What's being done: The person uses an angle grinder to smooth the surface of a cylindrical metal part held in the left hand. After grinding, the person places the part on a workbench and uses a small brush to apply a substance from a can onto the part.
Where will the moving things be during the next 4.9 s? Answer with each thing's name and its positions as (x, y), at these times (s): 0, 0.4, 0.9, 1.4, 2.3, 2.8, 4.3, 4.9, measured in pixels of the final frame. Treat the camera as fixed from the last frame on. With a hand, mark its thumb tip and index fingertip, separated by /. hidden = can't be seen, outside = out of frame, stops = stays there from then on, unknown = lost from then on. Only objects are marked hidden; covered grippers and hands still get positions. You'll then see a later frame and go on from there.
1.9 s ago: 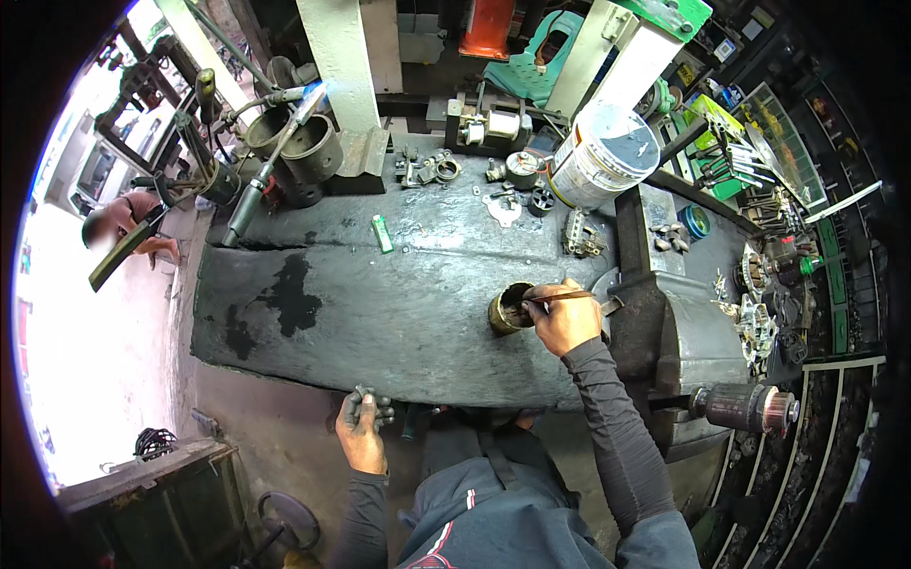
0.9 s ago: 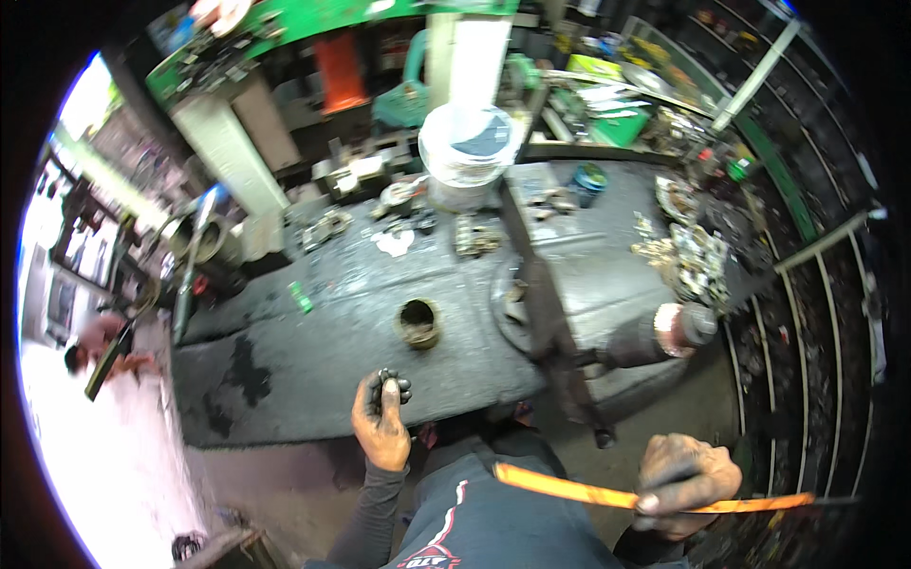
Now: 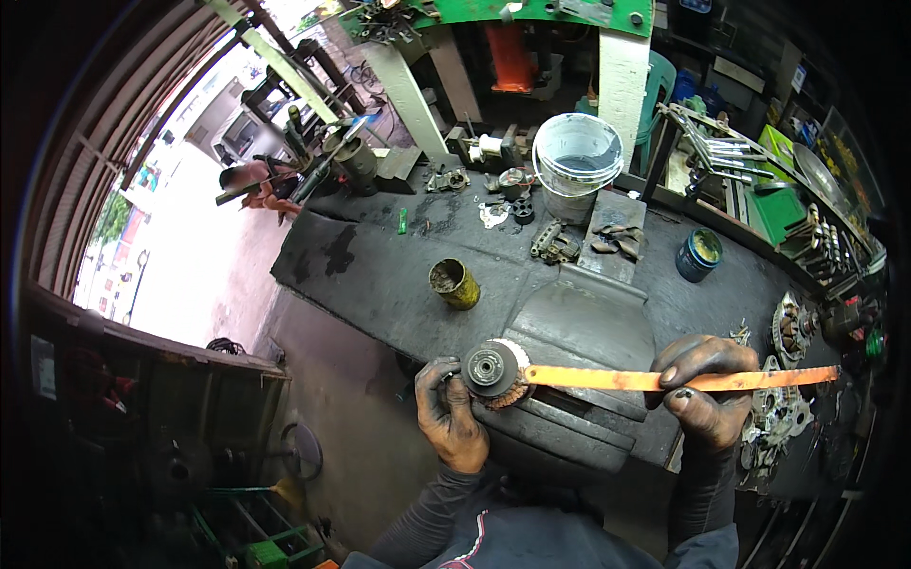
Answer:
orange hacksaw blade: (686, 381) (669, 431) (687, 367) (682, 334) (671, 324) (682, 345) (692, 353) (659, 512)
left hand: (456, 378)/(454, 368) (455, 382)/(455, 374) (453, 384)/(452, 376) (453, 383)/(452, 375) (455, 383)/(452, 374) (454, 384)/(451, 374) (456, 382)/(456, 374) (417, 321)/(422, 312)
right hand: (667, 403)/(668, 382) (653, 454)/(657, 429) (668, 391)/(666, 370) (671, 357)/(666, 337) (670, 342)/(661, 323) (680, 359)/(670, 340) (685, 370)/(675, 349) (650, 546)/(662, 514)

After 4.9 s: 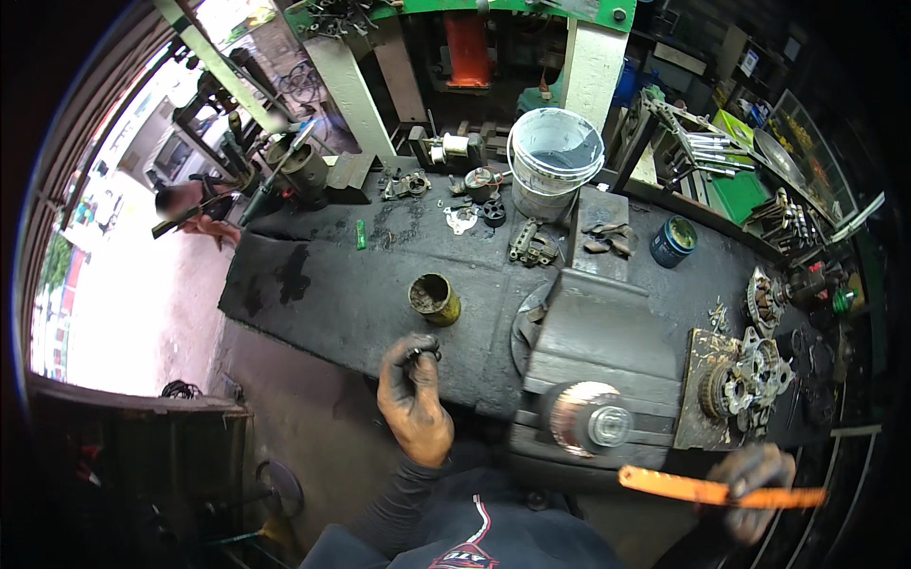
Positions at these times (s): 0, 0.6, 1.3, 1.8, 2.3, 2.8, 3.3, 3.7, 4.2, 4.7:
orange hacksaw blade: (720, 494) (480, 314) (484, 303) (423, 564) (443, 513) (448, 486) (440, 517) outside outside outside
left hand: (423, 356)/(424, 344) (356, 339)/(362, 339) (354, 330)/(360, 330) (450, 361)/(456, 357) (605, 340)/(613, 329) (606, 346)/(615, 338) (607, 339)/(615, 330) (606, 330)/(615, 322) (602, 324)/(610, 313) (601, 325)/(609, 314)
right hand: (718, 523)/(725, 495) (439, 299)/(448, 291) (446, 309)/(453, 305) (399, 534)/(406, 530) (398, 502)/(407, 501) (408, 474)/(418, 453) (406, 494)/(430, 498) (446, 538)/(470, 555) (462, 562)/outside (446, 543)/(470, 555)

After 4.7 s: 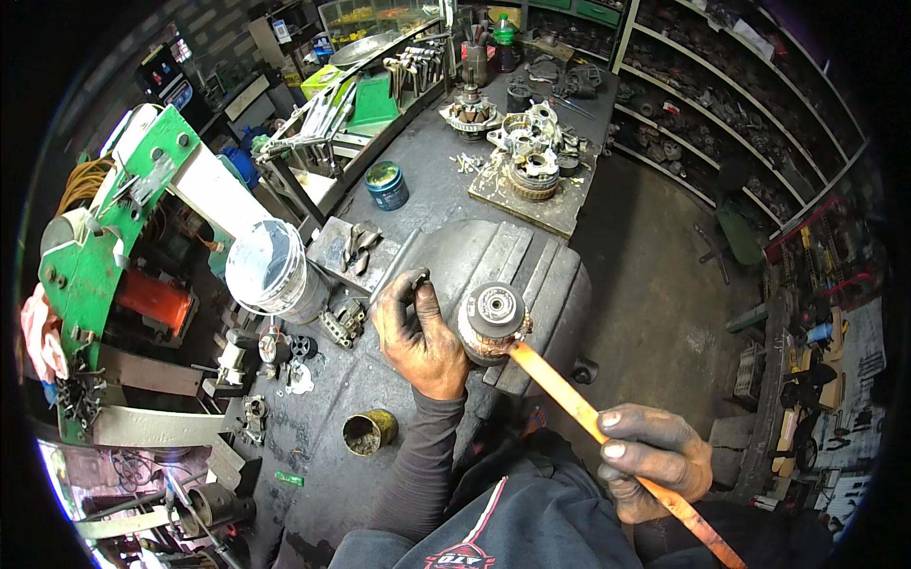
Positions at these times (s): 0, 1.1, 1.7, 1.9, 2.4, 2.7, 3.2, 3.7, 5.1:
orange hacksaw blade: (626, 454) (620, 463) (600, 472) (598, 463) (611, 457) (630, 453) (615, 460) (648, 424) (639, 433)
right hand: (592, 473)/(606, 454) (592, 487)/(599, 466) (574, 500)/(582, 482) (575, 489)/(578, 464) (592, 483)/(602, 456) (606, 476)/(621, 454) (596, 487)/(604, 460) (626, 443)/(637, 423) (617, 453)/(630, 430)

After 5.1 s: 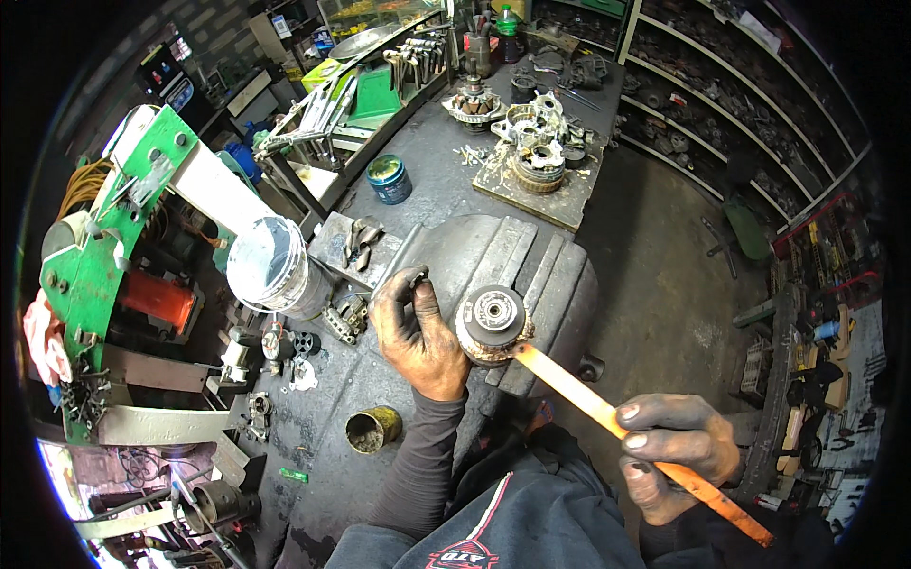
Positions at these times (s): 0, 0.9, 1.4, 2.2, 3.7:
orange hacksaw blade: (643, 442) (661, 409) (635, 259) (467, 178) (329, 446)
left hand: (423, 284)/(416, 272) (420, 288)/(414, 275) (380, 341)/(371, 336) (457, 430)/(452, 431) (478, 437)/(472, 444)
right hand: (620, 463)/(634, 439) (645, 434)/(656, 405) (646, 278)/(633, 263) (489, 183)/(468, 199) (368, 436)/(360, 434)

